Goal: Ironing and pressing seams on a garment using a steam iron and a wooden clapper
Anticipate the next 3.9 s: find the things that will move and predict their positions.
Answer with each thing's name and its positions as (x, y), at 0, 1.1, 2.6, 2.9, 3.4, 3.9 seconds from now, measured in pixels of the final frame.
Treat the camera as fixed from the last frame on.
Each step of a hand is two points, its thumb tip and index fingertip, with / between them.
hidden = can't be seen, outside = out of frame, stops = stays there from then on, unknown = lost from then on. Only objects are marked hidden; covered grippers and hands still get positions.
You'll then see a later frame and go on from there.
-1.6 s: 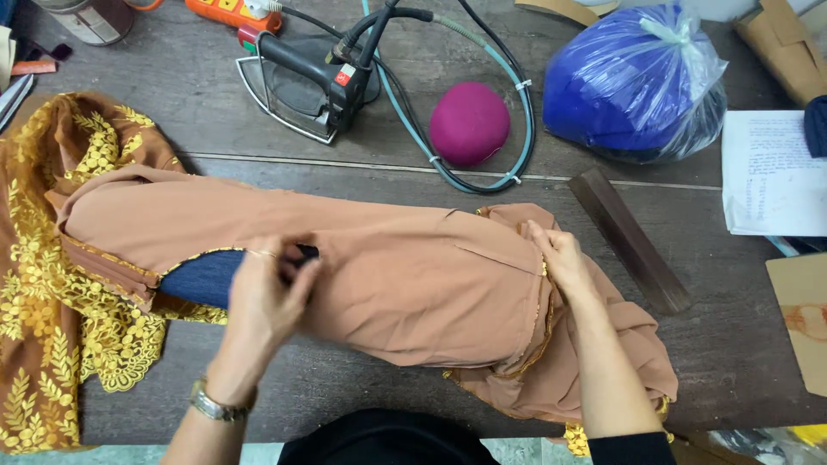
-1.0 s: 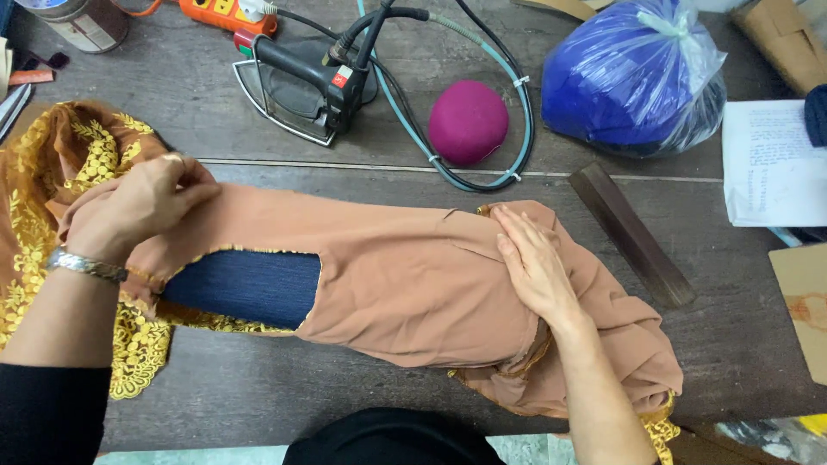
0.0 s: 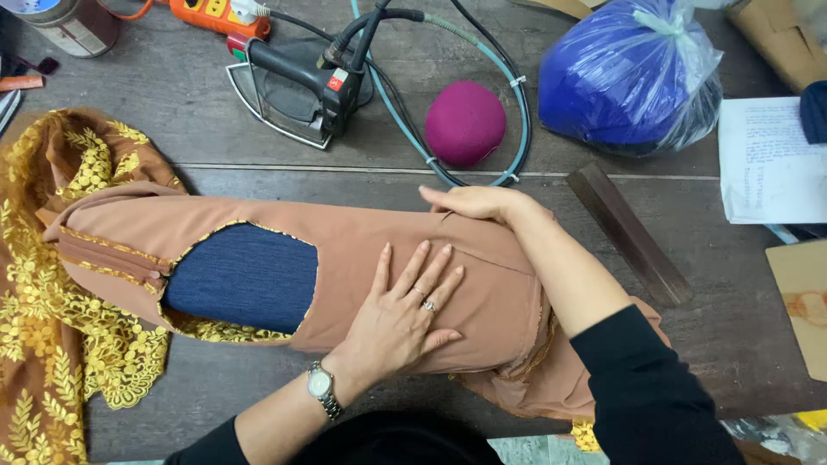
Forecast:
steam iron: (297, 88) (297, 88) (285, 90) (290, 92) (477, 142) (570, 316)
left hand: (462, 339)/(463, 271) (444, 306)/(443, 232) (329, 269)/(316, 225) (322, 255)/(313, 220) (335, 253)/(330, 224) (410, 305)/(394, 241)
right hand: (414, 194)/(424, 238) (486, 268)/(488, 226) (284, 89)/(287, 58) (252, 77)/(280, 50) (482, 94)/(531, 139) (571, 281)/(611, 312)

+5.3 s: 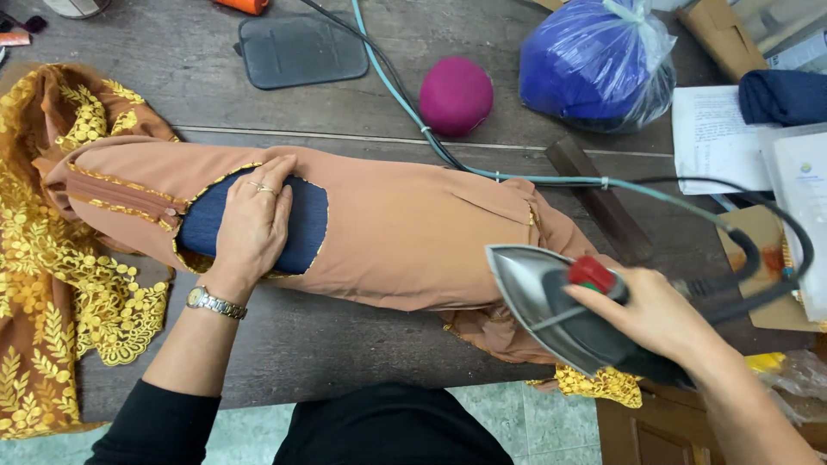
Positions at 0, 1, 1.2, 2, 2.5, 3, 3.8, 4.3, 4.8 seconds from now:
tan dress with gold embroidered lace: (355, 232) (355, 232) (355, 232) (355, 232) (355, 232) (355, 232) (365, 233) (362, 232) (367, 209)
steam iron: (579, 313) (491, 225) (416, 197) (447, 122) (291, 58) stops
left hand: (287, 191)/(294, 159) (223, 174)/(227, 160) (225, 181)/(232, 163) (207, 173)/(207, 151) (210, 174)/(208, 146) (222, 176)/(220, 149) (284, 187)/(289, 149) (176, 192)/(171, 187) (78, 87)/(77, 75)
right hand: (570, 290)/(578, 297) (468, 173)/(517, 209) (370, 142)/(419, 169) (400, 53)/(449, 94) (240, 9)/(271, 27) (310, 3)/(323, 3) (568, 209)/(549, 202) (551, 206)/(549, 220) (608, 144)/(608, 167)

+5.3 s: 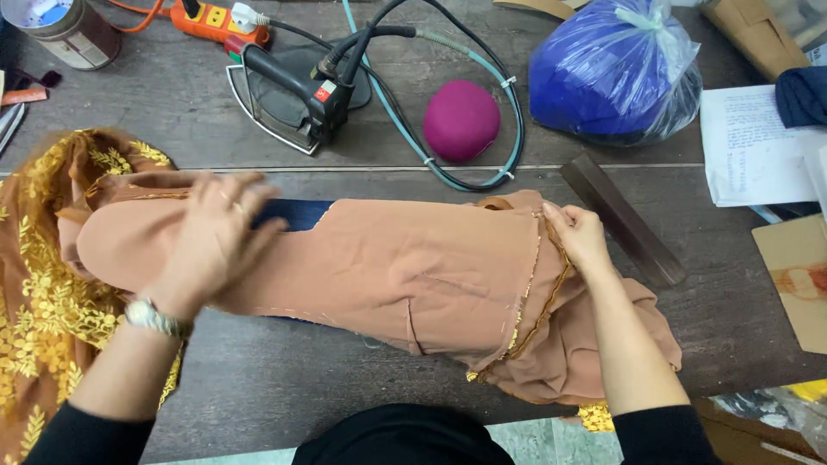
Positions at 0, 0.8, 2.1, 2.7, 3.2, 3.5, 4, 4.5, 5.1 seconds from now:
tan dress with gold embroidered lace: (362, 269) (363, 266) (365, 274) (363, 272) (371, 271) (366, 265) (356, 264) (346, 260) (360, 274)
left hand: (282, 228)/(277, 192) (487, 373)/(533, 377) (105, 226)/(105, 217) (116, 179)/(106, 186) (355, 185)/(329, 213) (368, 192)/(358, 197) (451, 257)/(454, 211) (447, 279)/(424, 204) (370, 247)/(343, 193)
right hand: (547, 211)/(551, 227) (545, 202)/(568, 226) (540, 203)/(555, 230) (541, 207)/(554, 232) (543, 211)/(542, 225) (547, 209)/(548, 225) (477, 240)/(470, 206) (514, 236)/(500, 201) (510, 239)/(501, 204)

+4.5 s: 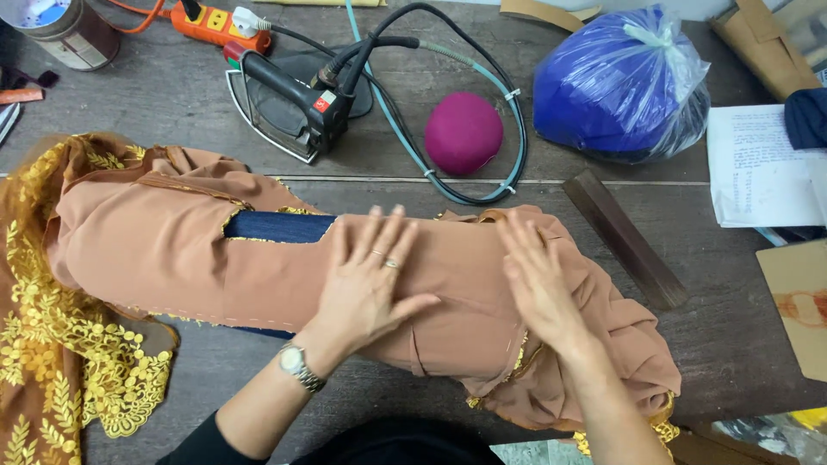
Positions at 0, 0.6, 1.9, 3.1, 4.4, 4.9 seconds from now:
tan dress with gold embroidered lace: (336, 278) (356, 290) stops
steam iron: (291, 103) (291, 103) (381, 132) (549, 240) (585, 286) (529, 241)
left hand: (438, 304)/(417, 226) (360, 268)/(334, 212) (288, 257)/(263, 222) (230, 258)/(228, 231) (301, 257)/(300, 225) (230, 259)/(230, 236)
right hand: (509, 261)/(495, 223) (505, 263)/(497, 226) (339, 83)/(394, 100) (521, 209)/(577, 228) (569, 244)/(620, 272) (522, 211)/(566, 234)

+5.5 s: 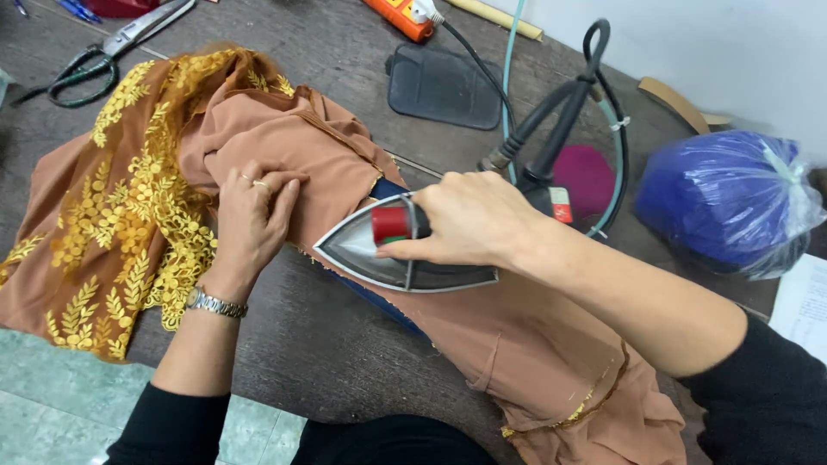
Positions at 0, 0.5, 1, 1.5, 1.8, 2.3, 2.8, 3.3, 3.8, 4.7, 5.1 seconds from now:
tan dress with gold embroidered lace: (433, 310) (433, 310) (433, 310) (433, 310) (433, 310) (433, 310) (433, 310) (433, 310) (418, 258) (449, 279) (439, 271)
steam iron: (420, 243) (535, 229) (439, 109) (432, 96) stops
round magenta pressing cushion: (581, 178) (581, 178) (581, 178) (581, 178) (567, 183) (591, 181) (538, 331) (474, 312) (426, 412) hidden hidden
left hand: (296, 182)/(307, 179) (296, 176)/(296, 175) (294, 179)/(297, 176) (296, 180)/(299, 177) (296, 179)/(297, 174) (334, 231)/(316, 203) (558, 392)/(522, 272) (435, 295)/(459, 263) (404, 380)/(434, 337) (535, 367)/(530, 322) (464, 361)/(476, 340)
right hand: (385, 257)/(427, 233) (514, 191)/(550, 206) (422, 78)/(453, 95) (478, 59)/(490, 64) (549, 173)/(596, 145) (572, 183)/(625, 134) (504, 387)/(581, 304) outside/(491, 423) (575, 446)/(562, 418) outside/(654, 444) outside/(665, 436)

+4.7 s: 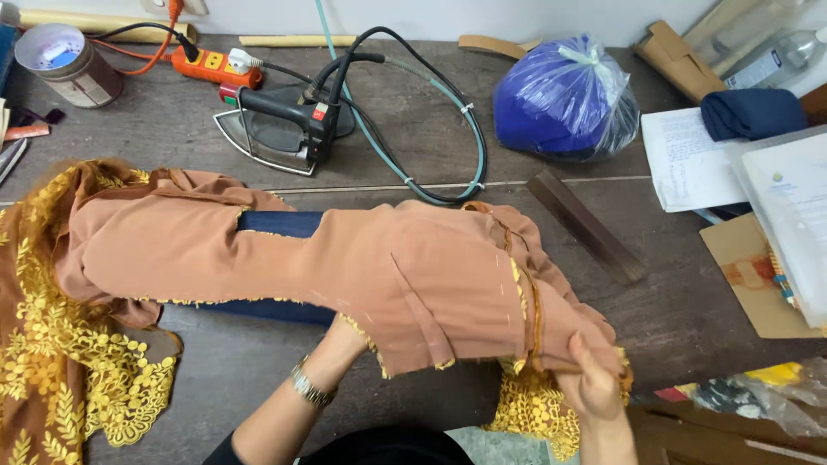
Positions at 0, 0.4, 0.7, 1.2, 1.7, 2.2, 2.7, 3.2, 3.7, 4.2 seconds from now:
tan dress with gold embroidered lace: (342, 265) (346, 265) (346, 237) (352, 271) (353, 266) (333, 267) (327, 278) (336, 287) stops
steam iron: (280, 127) (280, 127) (280, 127) (280, 127) (280, 127) (280, 127) (280, 127) (278, 129) (303, 140) (500, 174)
left hand: (420, 295)/(409, 263) (355, 318)/(367, 299) (351, 231)/(371, 232) (368, 305)/(384, 322) (375, 346)/(366, 373) (446, 286)/(427, 207) (426, 314)/(392, 210) (300, 315)/(277, 273) (248, 323)/(232, 299) (438, 333)/(453, 306)
right hand: (572, 338)/(554, 309) (583, 341)/(585, 305) (614, 303)/(607, 252) (536, 351)/(526, 328) (528, 401)/(526, 425) (425, 254)/(421, 201) (426, 272)/(428, 211) (295, 127)/(292, 101) (270, 110)/(303, 85) (507, 130)/(559, 156)

